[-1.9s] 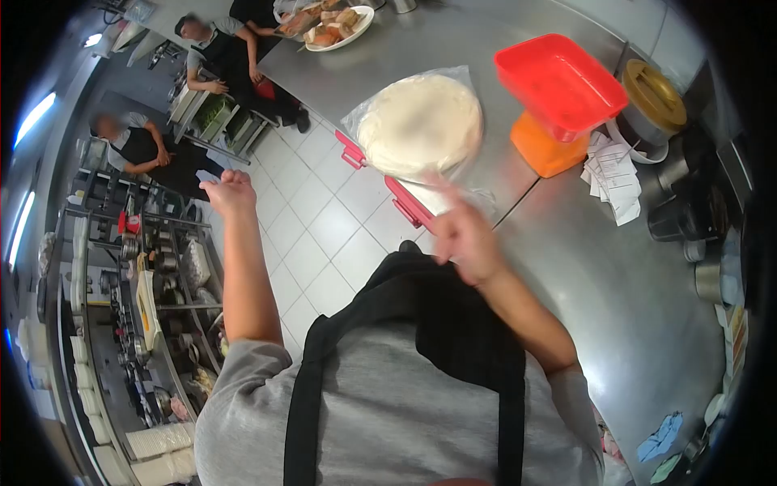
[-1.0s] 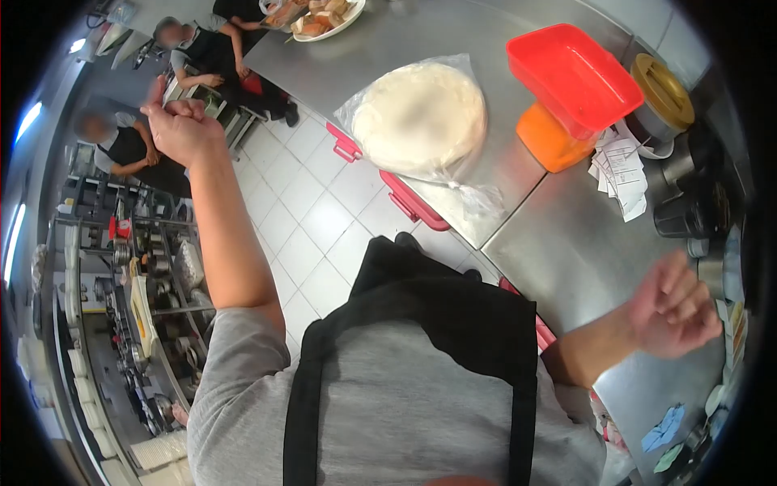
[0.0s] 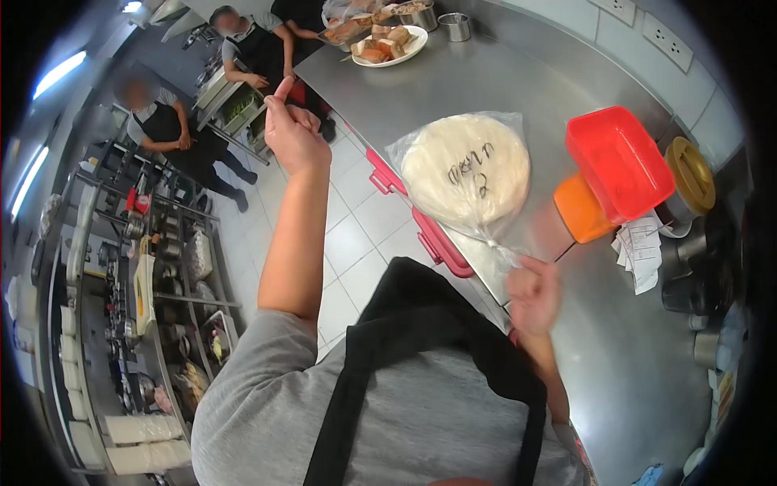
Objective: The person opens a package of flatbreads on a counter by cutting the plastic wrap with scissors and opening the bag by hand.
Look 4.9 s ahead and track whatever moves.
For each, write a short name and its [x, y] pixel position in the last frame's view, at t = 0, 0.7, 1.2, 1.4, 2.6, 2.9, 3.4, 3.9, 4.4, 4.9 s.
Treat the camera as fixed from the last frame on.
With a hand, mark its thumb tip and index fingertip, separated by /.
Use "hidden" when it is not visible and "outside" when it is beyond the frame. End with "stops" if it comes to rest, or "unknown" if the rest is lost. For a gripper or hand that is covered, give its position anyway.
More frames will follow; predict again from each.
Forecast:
clear plastic bag of flatbreads: [466, 170] [466, 170] [466, 170] [464, 169] [467, 167] [468, 169] [466, 165] [469, 165] [474, 192] [475, 192]
left hand: [265, 98]/[293, 82] [291, 95]/[319, 84] [457, 229]/[462, 213] [473, 251]/[477, 235] [486, 225]/[485, 217] [485, 226]/[486, 219] [488, 225]/[487, 220] [489, 240]/[488, 234] [491, 274]/[490, 270] [493, 274]/[490, 268]
right hand: [549, 265]/[514, 261] [576, 279]/[544, 269] [499, 259]/[502, 246] [490, 257]/[495, 239] [493, 227]/[487, 226] [494, 229]/[492, 228] [495, 232]/[491, 229] [495, 244]/[495, 249] [498, 282]/[497, 287] [502, 280]/[499, 283]

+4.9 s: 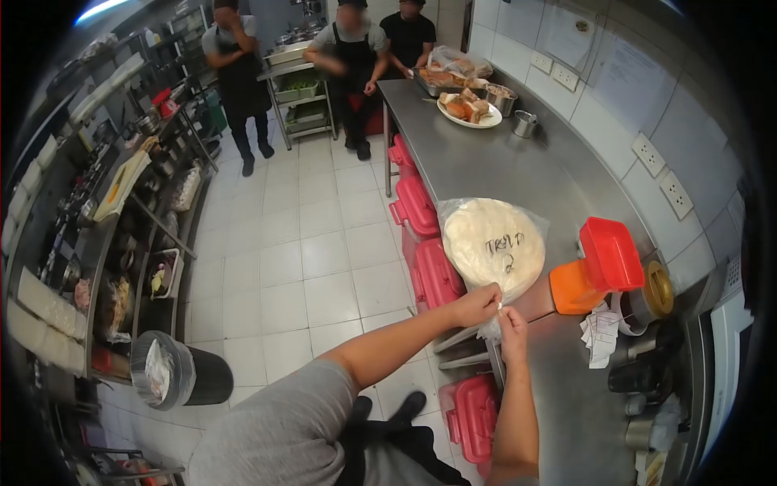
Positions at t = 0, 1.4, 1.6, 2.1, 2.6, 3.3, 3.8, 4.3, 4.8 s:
clear plastic bag of flatbreads: [493, 247] [506, 254] [500, 245] [495, 232] [493, 218] [489, 217] [490, 210] [499, 213] [504, 221]
left hand: [496, 305]/[496, 300] [497, 304]/[496, 296] [493, 294]/[495, 285] [492, 285]/[494, 284] [484, 267]/[491, 262] [484, 266]/[485, 265] [484, 258]/[485, 255] [485, 266]/[487, 264] [481, 278]/[483, 277]
right hand: [500, 313]/[497, 315] [499, 308]/[511, 287] [494, 299]/[505, 280] [492, 293]/[512, 284] [493, 281]/[501, 272] [486, 276]/[492, 268] [489, 266]/[498, 258] [488, 272]/[501, 257] [485, 277]/[498, 259]

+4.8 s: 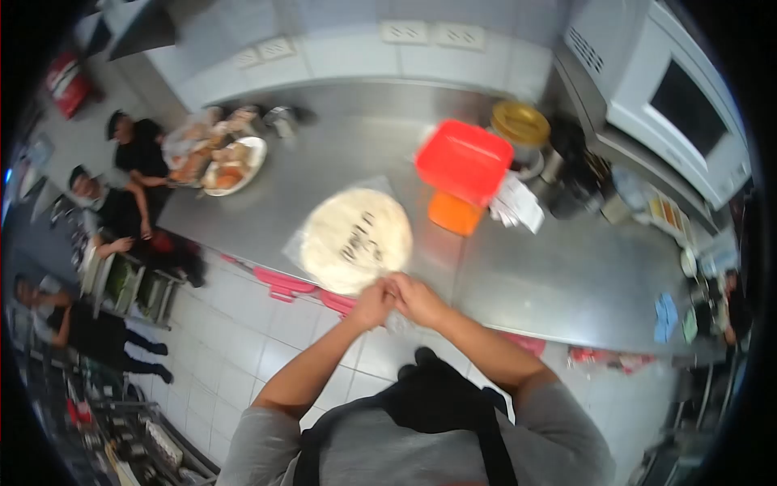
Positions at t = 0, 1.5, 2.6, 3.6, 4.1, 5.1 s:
left hand: [392, 294]/[391, 288] [395, 296]/[390, 292] [401, 284]/[396, 269] [401, 304]/[400, 290] stops
right hand: [395, 298]/[387, 277] [393, 299]/[383, 278] [401, 267]/[393, 256] [414, 296]/[403, 280] [407, 284]/[403, 271] [408, 291]/[397, 264]

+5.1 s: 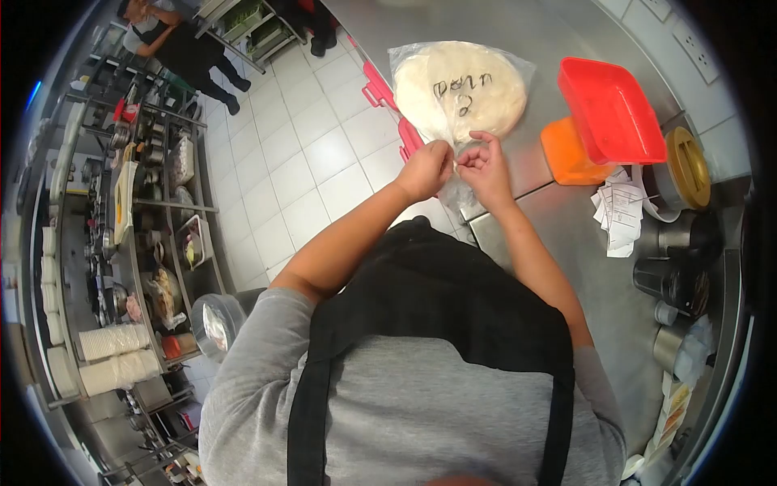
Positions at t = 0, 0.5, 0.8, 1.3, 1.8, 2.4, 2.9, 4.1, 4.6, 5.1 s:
clear plastic bag of flatbreads: [460, 91] [478, 94] [471, 94] [476, 146] [492, 298] [541, 394] [567, 431] stops
left hand: [450, 163]/[448, 156] [442, 162]/[474, 152] [445, 147]/[465, 145] [475, 187]/[483, 189] [495, 350]/[507, 346] [551, 430]/[562, 430] [557, 451]/[566, 452] outside outside [550, 467]/[558, 467]
right hand: [458, 166]/[470, 135] [502, 216]/[504, 194] [517, 291]/[532, 279] [440, 362]/[451, 358] [400, 413]/[412, 415] outside outside outside outside outside

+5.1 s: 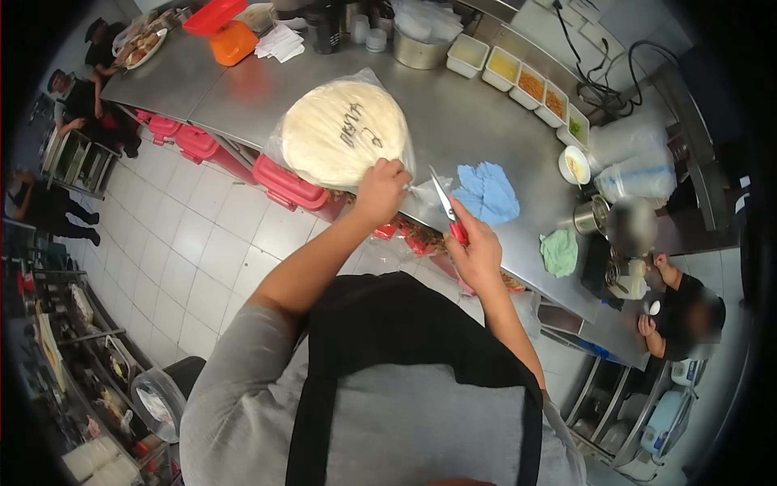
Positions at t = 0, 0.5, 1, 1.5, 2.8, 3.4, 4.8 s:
red-handled scissors: [452, 216] [430, 231] [411, 237] [403, 235] [404, 221] [399, 219] [404, 212]
left hand: [404, 192]/[409, 181] [387, 187]/[392, 181] [377, 201]/[382, 197] [377, 199]/[380, 196] [377, 187]/[374, 183] [376, 185]/[374, 180] [379, 179]/[378, 176]
right hand: [447, 237]/[454, 199] [430, 250]/[431, 216] [413, 255]/[412, 225] [404, 252]/[408, 223] [399, 240]/[402, 215] [400, 232]/[394, 210] [408, 213]/[389, 203]

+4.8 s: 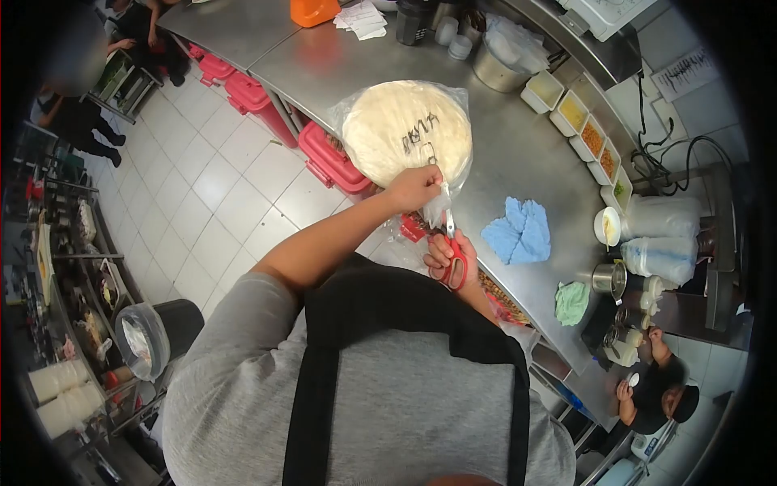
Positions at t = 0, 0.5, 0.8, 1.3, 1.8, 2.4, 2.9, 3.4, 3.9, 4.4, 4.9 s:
clear plastic bag of flatbreads: [407, 134] [406, 135] [407, 137] [408, 136] [412, 134] [434, 143] [446, 147] [440, 148] [444, 147] [427, 137] [426, 137]
red-handled scissors: [450, 230] [458, 240] [456, 240] [451, 249] [451, 239] [644, 331] [679, 362] [658, 352] [657, 333] stops
left hand: [434, 190]/[434, 186] [436, 196]/[436, 188] [437, 199]/[441, 196] [438, 198]/[440, 195] [424, 198]/[438, 193] [444, 207]/[442, 205] [442, 206]/[443, 202] [433, 201]/[432, 197] [439, 204]/[438, 202] stops
right hand: [455, 232]/[440, 217] [456, 251]/[465, 233] [450, 249]/[460, 232] [448, 244]/[447, 229] [452, 243]/[444, 230] [617, 348]/[639, 316] [665, 371]/[672, 360] [652, 357]/[653, 356] [653, 334]/[657, 334] [673, 326]/[678, 321] [471, 210]/[470, 204]

